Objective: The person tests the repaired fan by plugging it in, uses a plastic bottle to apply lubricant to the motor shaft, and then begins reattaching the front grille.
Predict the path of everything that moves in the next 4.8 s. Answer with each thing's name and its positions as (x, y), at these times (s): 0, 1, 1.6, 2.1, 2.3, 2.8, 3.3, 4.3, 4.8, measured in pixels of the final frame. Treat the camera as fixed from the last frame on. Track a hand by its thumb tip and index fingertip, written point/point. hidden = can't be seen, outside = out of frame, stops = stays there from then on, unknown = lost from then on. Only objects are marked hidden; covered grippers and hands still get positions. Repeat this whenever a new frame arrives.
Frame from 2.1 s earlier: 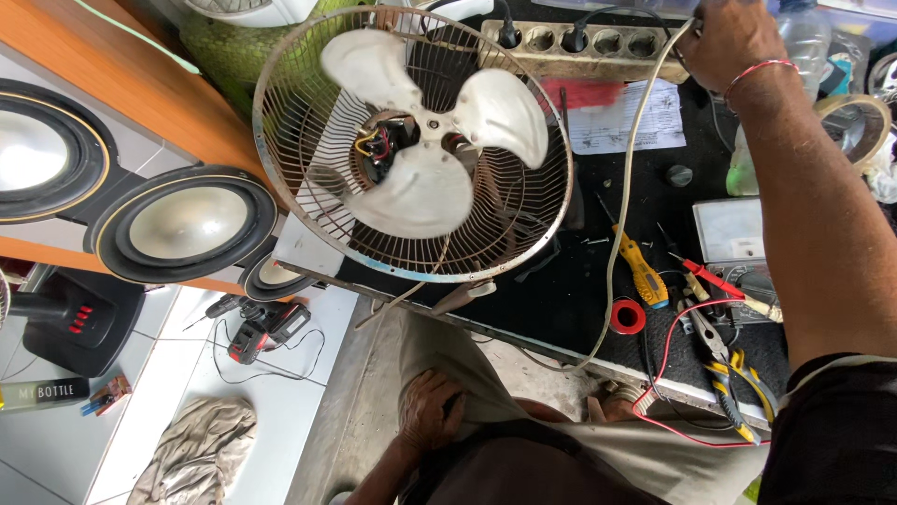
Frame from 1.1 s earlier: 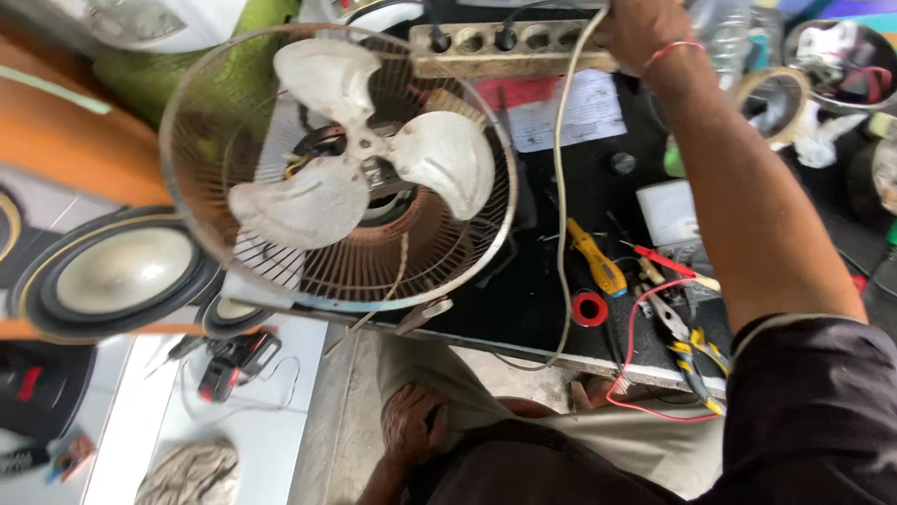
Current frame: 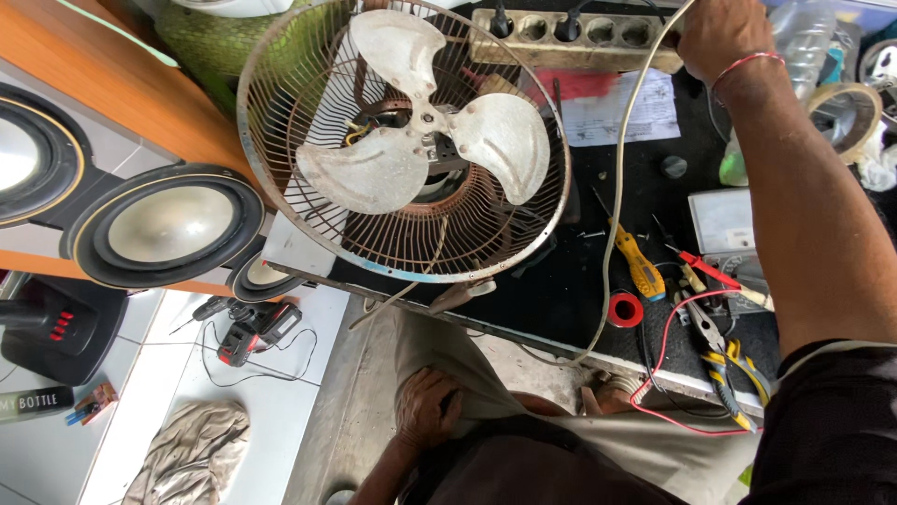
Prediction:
cream power cord with plug: (618, 189) (601, 244) (631, 199) (598, 183) (589, 182) (584, 189) (597, 189) (607, 220) (607, 220)
right hand: (704, 16)/(701, 32) (599, 131)/(533, 130) outside outside outside/(692, 7) (673, 11)/(686, 15) (677, 19)/(685, 12) (724, 268)/(686, 231) unknown

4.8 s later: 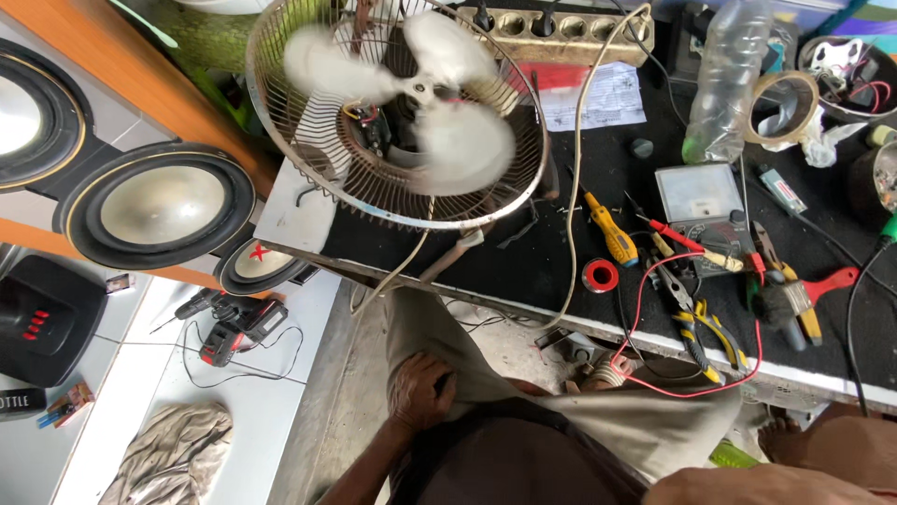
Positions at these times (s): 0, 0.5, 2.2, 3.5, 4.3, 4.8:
cream power cord with plug: (575, 185) (575, 185) (575, 185) (594, 171) (550, 229) (608, 267)

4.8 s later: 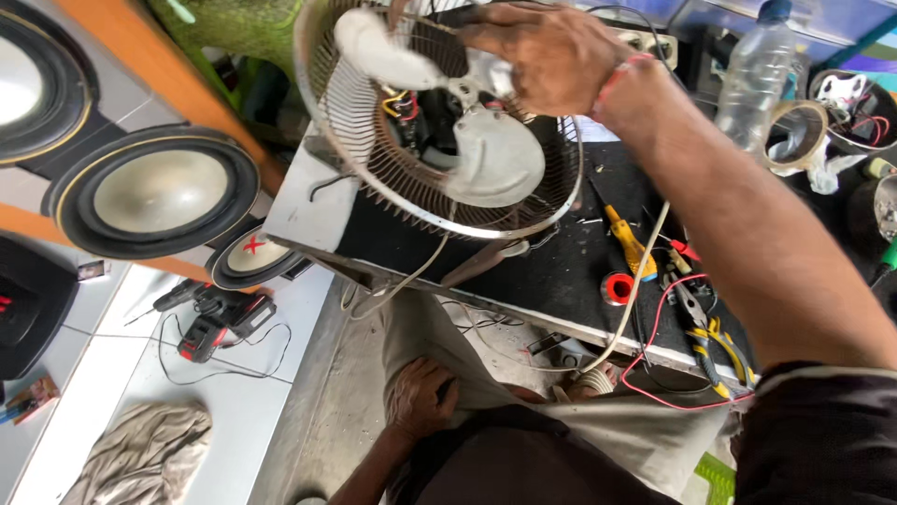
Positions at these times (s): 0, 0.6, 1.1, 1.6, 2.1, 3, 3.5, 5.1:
metal three-blade fan with rusty wire cage: (446, 118) (441, 117) (430, 120) (431, 123) (443, 123) (453, 123) (478, 127) (476, 117)
left hand: (457, 384)/(454, 383) (460, 392)/(458, 383) (388, 263)/(296, 113) (424, 180)/(370, 29) (424, 200)/(361, 26) (423, 204)/(375, 36) (478, 197)/(414, 26) (397, 200)/(397, 81)
right hand: (516, 102)/(494, 61) (640, 219)/(619, 196) (465, 120)/(434, 75) (464, 113)/(437, 91) (457, 112)/(433, 89) (449, 112)/(426, 86) (499, 100)/(485, 66) (792, 163)/(794, 169)

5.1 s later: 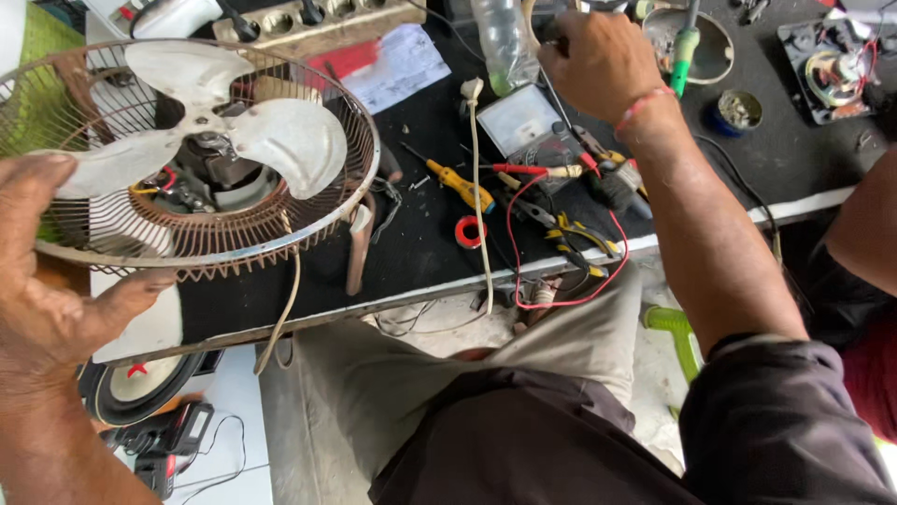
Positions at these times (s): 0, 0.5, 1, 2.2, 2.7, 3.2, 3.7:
metal three-blade fan with rusty wire cage: (199, 157) (207, 167) hidden (126, 232) (115, 241) (163, 210) (208, 181)
clear plastic bottle with blue cap: (505, 39) (505, 39) (505, 39) (347, 74) (334, 99) (329, 90) (347, 64)
left hand: (159, 281)/(67, 166) (164, 298)/(73, 199) unknown

